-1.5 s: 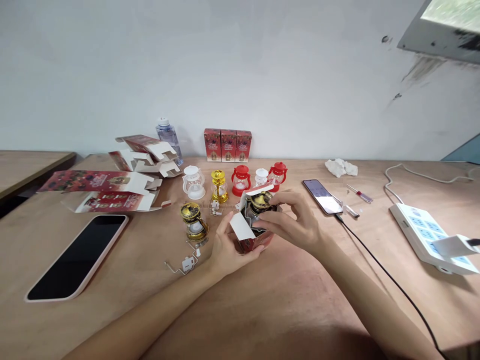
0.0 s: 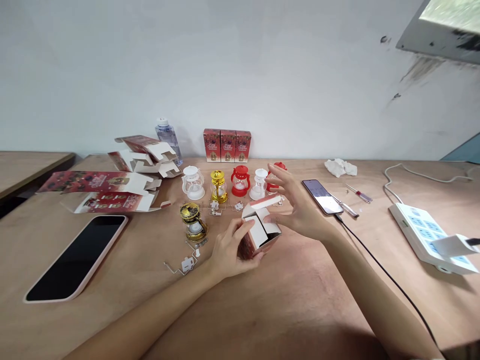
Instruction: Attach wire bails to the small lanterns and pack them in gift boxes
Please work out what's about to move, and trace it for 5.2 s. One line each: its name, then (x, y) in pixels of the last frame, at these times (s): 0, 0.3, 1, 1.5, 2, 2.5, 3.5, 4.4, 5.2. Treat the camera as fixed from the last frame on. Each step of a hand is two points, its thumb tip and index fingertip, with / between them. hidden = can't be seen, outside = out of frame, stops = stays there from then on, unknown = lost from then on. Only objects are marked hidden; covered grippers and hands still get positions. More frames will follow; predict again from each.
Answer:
red gift box: (258, 230) (259, 235) (254, 237) (299, 121) (253, 146) (257, 148) stops
bronze lantern: (193, 223) (193, 223) (193, 223) (193, 223) (193, 223) (193, 225) (246, 228) (234, 249) (230, 255)
left hand: (258, 251)/(254, 221) (258, 250)/(254, 220) (259, 251)/(249, 220) (246, 262)/(254, 249) (256, 283)/(253, 274) (256, 281)/(254, 272) (207, 240)/(206, 237) (211, 254)/(218, 254) (212, 267)/(225, 263)
right hand: (263, 219)/(264, 171) (267, 231)/(244, 216) (257, 244)/(235, 223) (297, 140)/(314, 90) (255, 147)/(253, 127) (188, 227)/(183, 212) (235, 247)/(243, 222) (236, 247)/(229, 231) (238, 249)/(225, 235)

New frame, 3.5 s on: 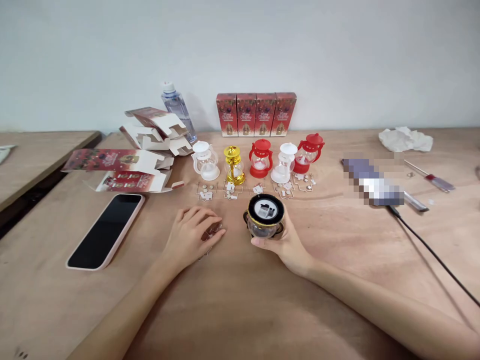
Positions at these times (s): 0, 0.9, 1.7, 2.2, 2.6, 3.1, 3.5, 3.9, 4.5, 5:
bronze lantern: (265, 217) (250, 238) (246, 244) stops
left hand: (221, 226)/(220, 222) (221, 250)/(229, 251) (222, 264)/(238, 261) (212, 227)/(215, 225) (215, 223)/(213, 224) (224, 241)/(221, 243) (230, 258)/(233, 263) (226, 253)/(238, 257) (211, 227)/(218, 224) (211, 220)/(210, 217)
right hand: (251, 240)/(261, 210) (252, 237)/(244, 219) (254, 239)/(240, 224) stops

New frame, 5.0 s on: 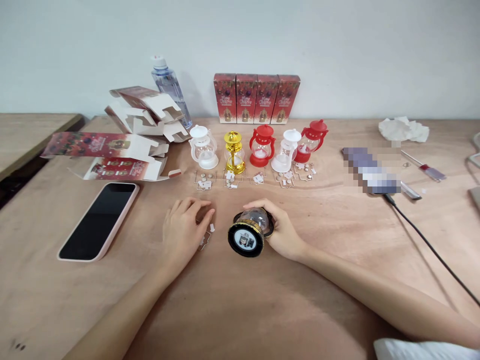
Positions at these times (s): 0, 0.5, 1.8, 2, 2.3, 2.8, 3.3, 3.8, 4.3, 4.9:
left hand: (211, 209)/(209, 206) (206, 215)/(203, 219) (223, 225)/(223, 231) (220, 228)/(220, 231) (228, 236)/(224, 239) (232, 239)/(228, 242) (233, 239)/(231, 240) (229, 238)/(228, 239) (218, 215)/(216, 215) (214, 211)/(211, 215)

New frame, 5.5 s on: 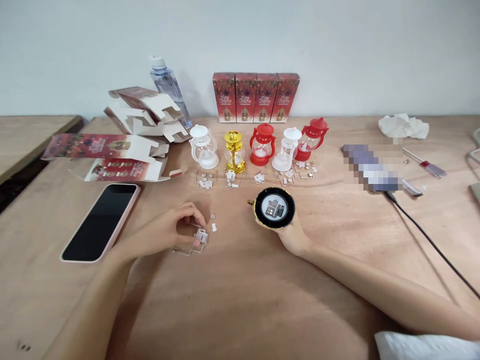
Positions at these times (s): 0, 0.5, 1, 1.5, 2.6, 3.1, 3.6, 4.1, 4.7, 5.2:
bronze lantern: (274, 209) (273, 212) (271, 214) (268, 216) (260, 219) (261, 220) (254, 211) (254, 210) (256, 215) (259, 213)
white plastic battery cover: (201, 236) (203, 212) (202, 208) (199, 206) (245, 175) (248, 186) (250, 199) (252, 201) (256, 209) (257, 211)
bent wire bail: (190, 251) (206, 229) (207, 216) (210, 210) (228, 218) (228, 218) hidden hidden hidden hidden
left hand: (203, 241)/(203, 229) (207, 211)/(201, 218) (199, 208)/(202, 209) (198, 205)/(199, 210) (252, 186)/(252, 159) (247, 190)/(255, 179) (245, 197)/(258, 203) (245, 199)/(246, 198) (253, 205)/(272, 203) (250, 207)/(282, 208)
right hand: (255, 218)/(261, 200) (256, 216)/(260, 202) (258, 213)/(260, 203) (255, 216)/(261, 204) (254, 222)/(260, 205) (254, 218)/(260, 206) (251, 227)/(262, 206) stops

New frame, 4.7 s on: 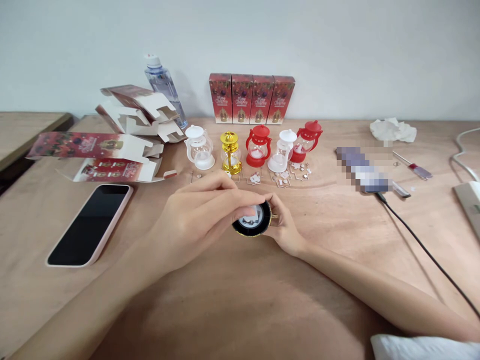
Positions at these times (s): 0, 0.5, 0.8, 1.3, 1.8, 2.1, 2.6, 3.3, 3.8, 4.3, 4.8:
bronze lantern: (252, 216) (255, 215) (257, 217) (254, 216) (255, 216) (254, 215) (254, 220) (254, 224) (253, 227) stops
white plastic battery cover: (251, 211) (253, 212) (254, 213) (256, 214) (253, 214) (253, 211) (254, 207) (259, 213) (256, 221) (256, 222) (256, 226)
left hand: (249, 207)/(267, 204) (246, 209)/(277, 209) (250, 210)/(275, 213) (252, 211)/(264, 217) (259, 221)/(250, 224) (258, 217)/(244, 218) (259, 218)/(245, 216) (257, 217)/(263, 217) (252, 215)/(259, 222) (252, 214)/(256, 219) (249, 216)/(251, 223)

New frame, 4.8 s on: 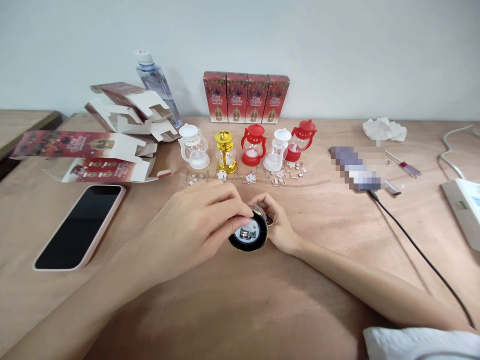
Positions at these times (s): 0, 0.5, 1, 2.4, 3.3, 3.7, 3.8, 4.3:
white plastic battery cover: (250, 225) (249, 228) (249, 230) (247, 233) (247, 235) stops
left hand: (243, 215)/(245, 222) (247, 219)/(244, 225) (249, 223)/(245, 229) (248, 218)/(241, 227) (244, 221)/(241, 231) (244, 220)/(240, 227) (243, 221)/(241, 226) (249, 226)/(248, 228)

